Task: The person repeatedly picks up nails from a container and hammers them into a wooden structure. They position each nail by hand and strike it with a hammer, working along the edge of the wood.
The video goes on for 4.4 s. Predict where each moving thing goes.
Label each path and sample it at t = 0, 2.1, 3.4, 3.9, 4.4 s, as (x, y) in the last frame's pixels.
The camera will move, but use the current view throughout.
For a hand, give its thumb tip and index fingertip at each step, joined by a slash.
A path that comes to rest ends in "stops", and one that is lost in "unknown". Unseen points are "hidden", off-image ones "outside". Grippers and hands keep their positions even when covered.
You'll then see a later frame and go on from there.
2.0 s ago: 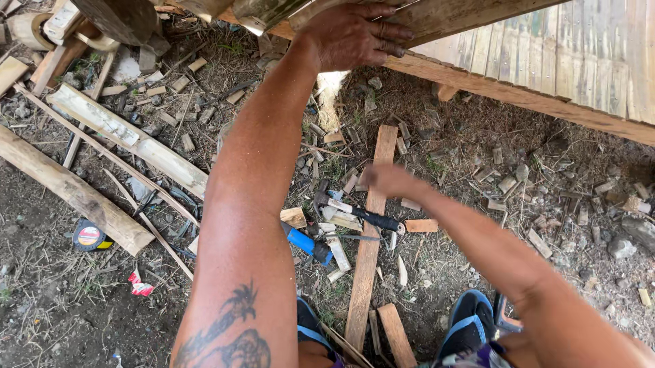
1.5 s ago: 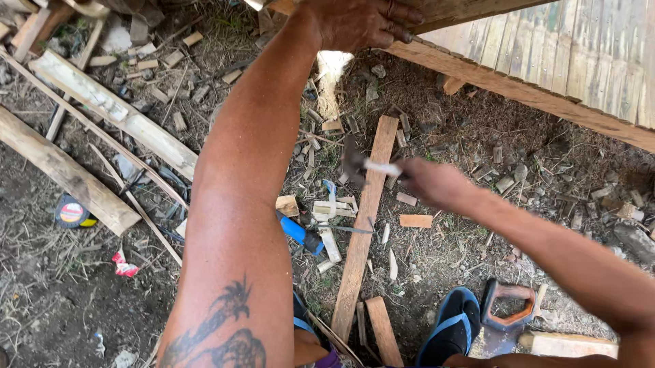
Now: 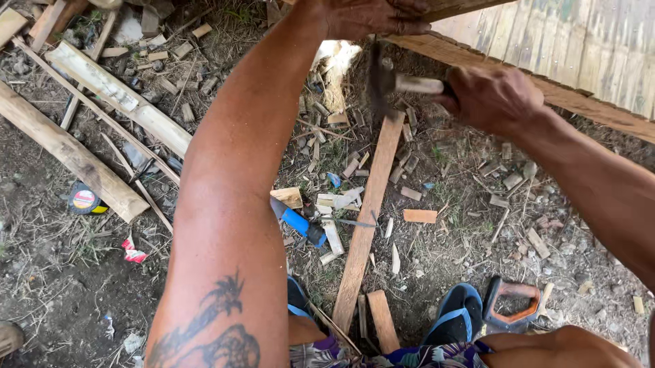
claw hammer: (414, 85) (396, 194) (609, 113) outside outside
left hand: outside/(420, 0) (296, 22)/(304, 13) (315, 76)/(310, 67) unknown
right hand: (435, 118)/(458, 115) (409, 125)/(431, 115) (581, 134)/(570, 144) outside/(636, 110) outside/(645, 107)

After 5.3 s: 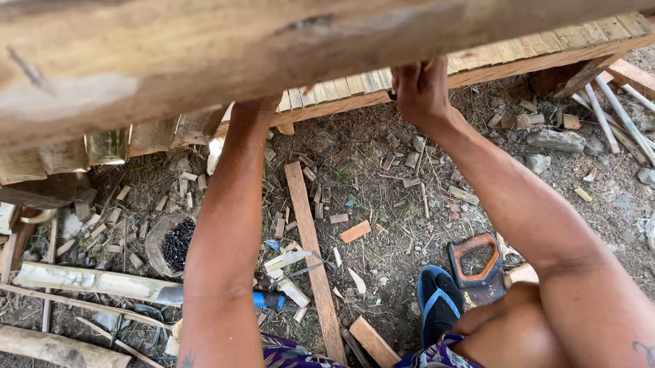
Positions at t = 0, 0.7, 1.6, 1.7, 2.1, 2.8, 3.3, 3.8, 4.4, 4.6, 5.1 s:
claw hammer: hidden hidden hidden (555, 69) (595, 129) (569, 117) (554, 109) hidden hidden hidden hidden
left hand: (283, 33)/(276, 37) (298, 20)/(291, 21) outside outside outside outside (296, 50)/(290, 43) (292, 54)/(290, 47) (290, 62)/(290, 54) (289, 61)/(291, 52) (291, 62)/(289, 47)
right hand: (408, 47)/(398, 78) (386, 40)/(373, 64) (446, 34)/(423, 49) (460, 39)/(433, 51) (503, 63)/(475, 48) (433, 30)/(410, 41) (468, 22)/(443, 31) (455, 13)/(429, 20) (459, 3)/(441, 7) (435, 4)/(423, 9) outside

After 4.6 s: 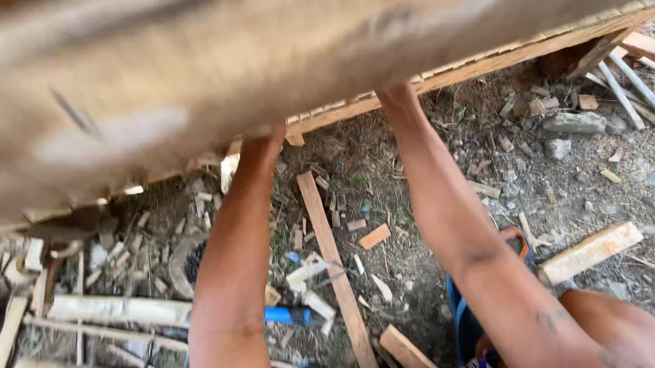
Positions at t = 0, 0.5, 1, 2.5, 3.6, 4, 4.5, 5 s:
claw hammer: hidden hidden (346, 87) (265, 238) (251, 188) (250, 188) (234, 215) (233, 188)
left hand: (273, 92)/(275, 81) (275, 92)/(273, 77) (225, 138)/(208, 114) unknown
right hand: (408, 30)/(397, 34) (397, 17)/(393, 20) (353, 105)/(357, 93) (258, 207)/(268, 196) (265, 175)/(277, 152) (272, 185)/(292, 164) (252, 199)/(264, 176) (259, 177)/(278, 162)

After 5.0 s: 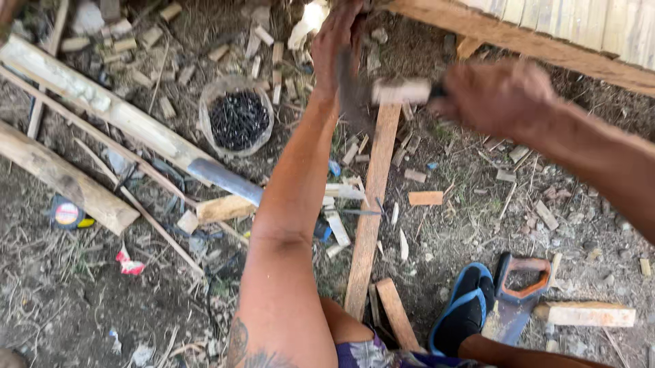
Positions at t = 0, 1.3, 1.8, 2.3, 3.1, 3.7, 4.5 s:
claw hammer: (399, 92) (384, 147) (421, 79) (387, 197) (378, 172) (363, 189) (363, 189)
split bamboo slat: (104, 106) (104, 106) (104, 106) (104, 106) (104, 106) (139, 108) (280, 127)
machete with blue handle: (237, 185) (237, 185) (237, 185) (237, 185) (237, 185) (263, 180) (257, 207)
left hand: (363, 22)/(361, 4) (321, 26)/outside (273, 63)/(287, 51) (271, 72)/(277, 62) (201, 121)/(204, 109) (196, 139)/(188, 146) (288, 218)/(273, 188)
right hand: (437, 101)/(462, 97) (428, 119)/(444, 115) (446, 120)/(462, 111) (428, 135)/(456, 125) (343, 175)/(344, 167) (282, 194)/(279, 192) (277, 151)/(281, 113)

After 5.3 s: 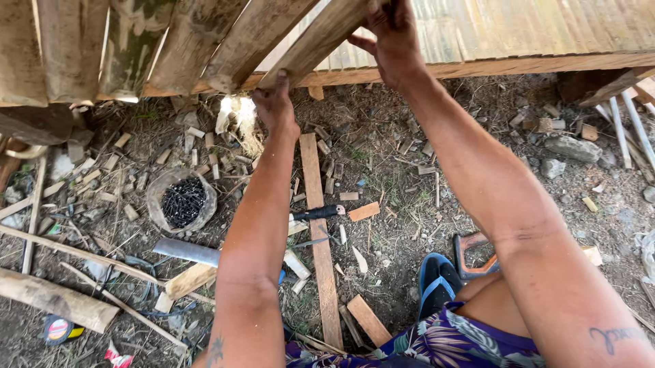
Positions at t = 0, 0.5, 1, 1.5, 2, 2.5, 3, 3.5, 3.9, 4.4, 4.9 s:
split bamboo slat: (317, 41) (323, 35) (325, 33) (314, 36) (328, 29) (326, 32) (326, 30) (288, 36) (282, 44) (260, 70) (256, 68)
clear plastic tub of nails: (182, 200) (182, 200) (182, 200) (182, 200) (182, 200) (182, 200) (182, 200) (182, 200) (182, 200) (216, 192) (184, 196)
left hand: (284, 75)/(264, 87) (278, 75)/(257, 90) (277, 76)/(258, 86) (279, 78)/(254, 90) (282, 76)/(258, 89) (279, 76)/(257, 89) (278, 76)/(256, 86) (282, 65)/(260, 77) (246, 143)/(236, 135) (263, 203)/(259, 197) (249, 196)/(248, 191)
right hand: (372, 5)/outside (370, 5)/outside (369, 7)/outside (374, 9)/outside (373, 8)/outside (373, 8)/outside (358, 16)/(355, 15) (312, 37)/(318, 44) (330, 39)/(315, 64) (332, 39)/(323, 64) (315, 47)/(317, 65)

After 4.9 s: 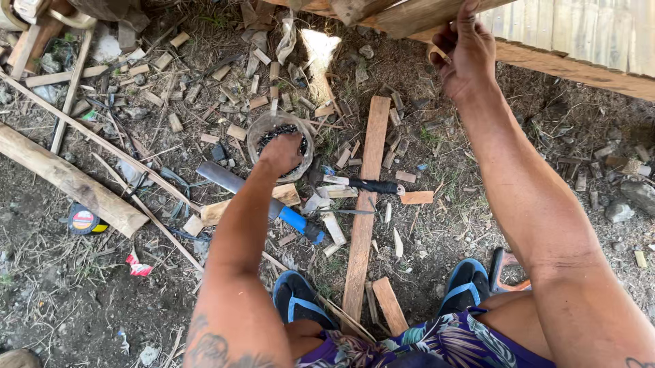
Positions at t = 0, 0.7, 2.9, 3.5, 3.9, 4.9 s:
claw hammer: (356, 183) (356, 183) (428, 167) (428, 174) (412, 75) (389, 176)
split bamboo slat: (440, 12) (457, 4) hidden (440, 16) (438, 15) (431, 13)
left hand: (296, 149)/(296, 144) (392, 27)/(424, 28) unknown
right hand: (466, 5)/(453, 28) (446, 33)/(430, 50) (447, 106)/(467, 107) (448, 128)/(464, 126) (448, 99)/(471, 92) (423, 124)/(451, 129)

